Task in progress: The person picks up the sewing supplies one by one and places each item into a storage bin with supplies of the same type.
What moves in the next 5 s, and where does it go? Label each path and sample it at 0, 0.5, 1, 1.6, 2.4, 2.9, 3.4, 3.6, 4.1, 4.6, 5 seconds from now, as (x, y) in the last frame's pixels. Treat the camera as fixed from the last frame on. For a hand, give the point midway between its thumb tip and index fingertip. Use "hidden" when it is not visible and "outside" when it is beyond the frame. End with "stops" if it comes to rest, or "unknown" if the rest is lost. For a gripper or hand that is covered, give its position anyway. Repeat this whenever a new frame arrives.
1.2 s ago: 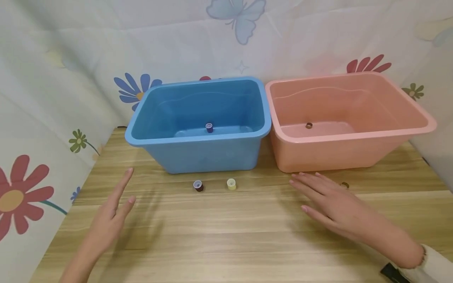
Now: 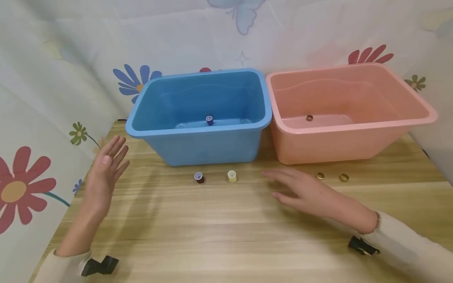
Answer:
pale yellow thread spool: (232, 176) (232, 176) (232, 176) (232, 176) (232, 176) (232, 174) (234, 172) (235, 169) (236, 164) (236, 156) (231, 152)
left hand: (115, 144) (122, 132) (126, 125) (132, 120) stops
right hand: (262, 183) (252, 179) (240, 179) (232, 175) (227, 175) (227, 174) (228, 174) (229, 173) (229, 166) (230, 162) (225, 157)

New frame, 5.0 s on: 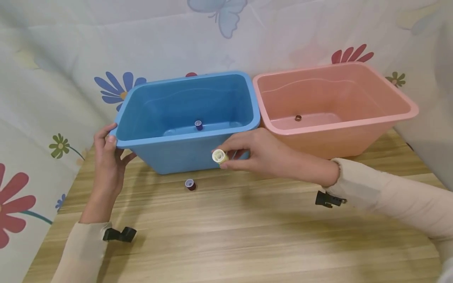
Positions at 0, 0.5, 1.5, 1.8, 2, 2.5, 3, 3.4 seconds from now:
pale yellow thread spool: (220, 157) (217, 135) (215, 101) (211, 94) (210, 93) (211, 84) (206, 76) (202, 66)
right hand: (215, 163) (212, 141) (209, 109) (207, 103) (206, 101) (207, 91) (203, 83) (198, 76)

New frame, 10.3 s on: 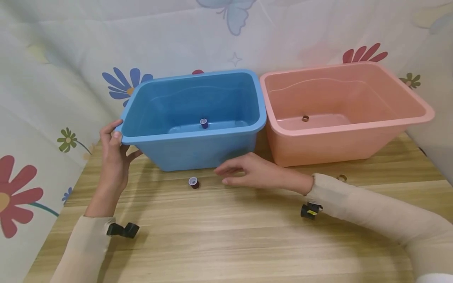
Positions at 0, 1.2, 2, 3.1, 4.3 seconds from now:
dark maroon thread spool: (194, 182) (194, 182) (194, 182) (209, 170) (211, 166)
right hand: (216, 178) (197, 180) (189, 183) (205, 172) (205, 172)

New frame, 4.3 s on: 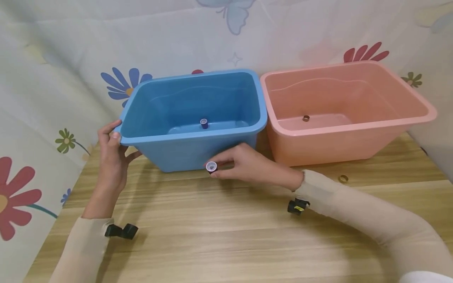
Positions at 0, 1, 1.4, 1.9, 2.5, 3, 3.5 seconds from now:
dark maroon thread spool: (212, 167) (206, 172) (212, 169) (214, 165) (219, 146) (216, 111) (205, 71)
right hand: (205, 173) (199, 178) (205, 175) (207, 172) (215, 151) (210, 115) (200, 79)

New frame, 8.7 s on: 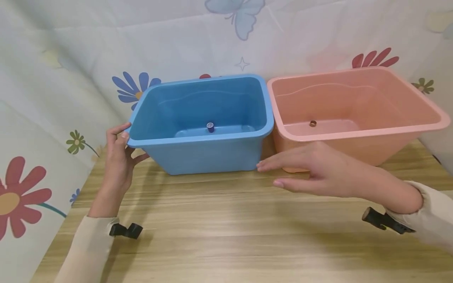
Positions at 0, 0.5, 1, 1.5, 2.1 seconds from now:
right hand: (263, 177) (277, 185) (295, 190) (312, 184) (326, 185)

